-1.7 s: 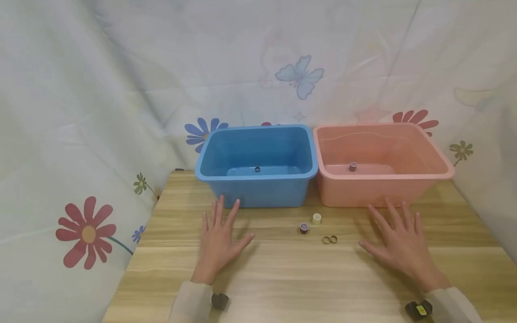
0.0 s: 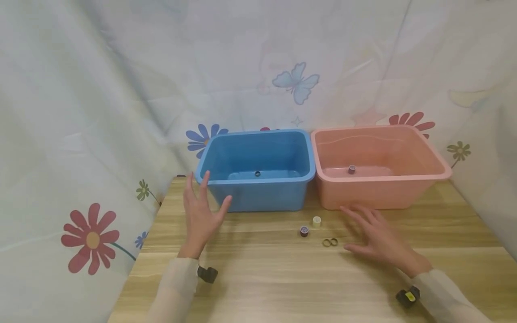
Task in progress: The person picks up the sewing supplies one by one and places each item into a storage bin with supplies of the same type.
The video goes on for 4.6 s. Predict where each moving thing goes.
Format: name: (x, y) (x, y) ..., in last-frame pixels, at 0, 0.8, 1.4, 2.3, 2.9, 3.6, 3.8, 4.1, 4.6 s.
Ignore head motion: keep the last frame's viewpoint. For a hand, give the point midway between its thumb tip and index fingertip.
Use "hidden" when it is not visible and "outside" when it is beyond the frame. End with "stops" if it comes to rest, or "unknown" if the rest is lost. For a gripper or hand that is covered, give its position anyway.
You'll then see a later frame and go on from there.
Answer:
metal thimble ring: (334, 241) (334, 241) (334, 241) (334, 242) (334, 232) (329, 218) (328, 211) (321, 197) (312, 172)
left hand: (216, 184) (202, 171) stops
right hand: (336, 225) (326, 232) (324, 239) (325, 240) (327, 231) (320, 216) (318, 210) (314, 199) (304, 173)

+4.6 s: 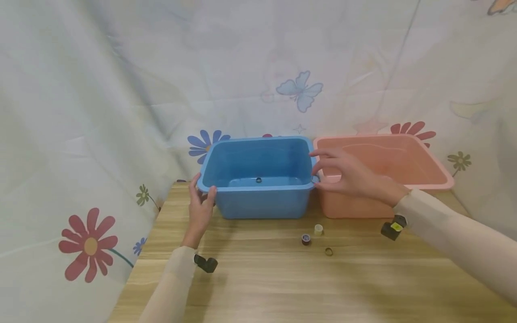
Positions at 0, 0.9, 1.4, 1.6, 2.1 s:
metal thimble ring: (316, 179) (288, 159) hidden hidden hidden
right hand: (308, 180) (285, 161) (277, 157) stops

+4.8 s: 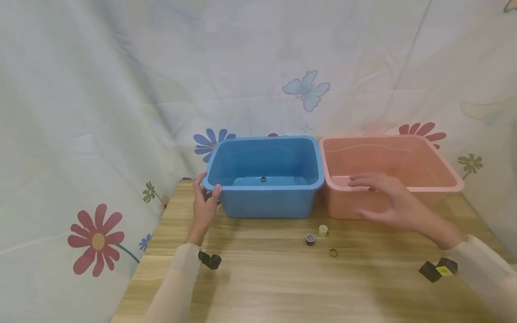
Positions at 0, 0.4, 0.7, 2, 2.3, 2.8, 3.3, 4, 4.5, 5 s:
metal thimble ring: (333, 252) (333, 252) (333, 252) (333, 252) (333, 252) (333, 252) (334, 250) (340, 242) (339, 242) (340, 234)
right hand: (345, 198) (349, 209) (348, 213) (326, 248) (325, 249) (326, 251) (326, 249) (332, 243) (332, 241) (333, 233)

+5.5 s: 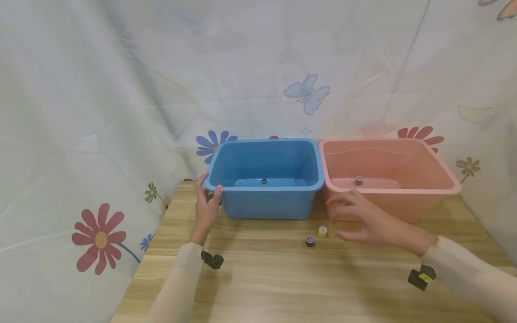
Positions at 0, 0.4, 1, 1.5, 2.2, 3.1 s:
metal thimble ring: (334, 229) (329, 211) (326, 183) (319, 173) (311, 160) (289, 142)
right hand: (326, 226) (324, 213) (318, 184) unknown

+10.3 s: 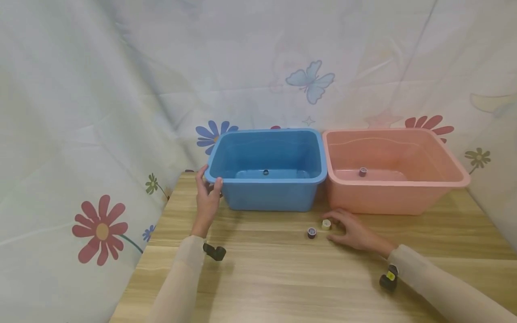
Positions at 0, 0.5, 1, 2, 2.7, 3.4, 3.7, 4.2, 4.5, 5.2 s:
cream thread spool: (326, 224) (330, 227) (330, 228) (330, 236) (329, 237) (327, 232) (330, 224) (339, 201) (343, 186) (354, 150)
right hand: (318, 225) (319, 227) (319, 227) (321, 234) (318, 237) (318, 233) (320, 226) (327, 203) (331, 186) (343, 152)

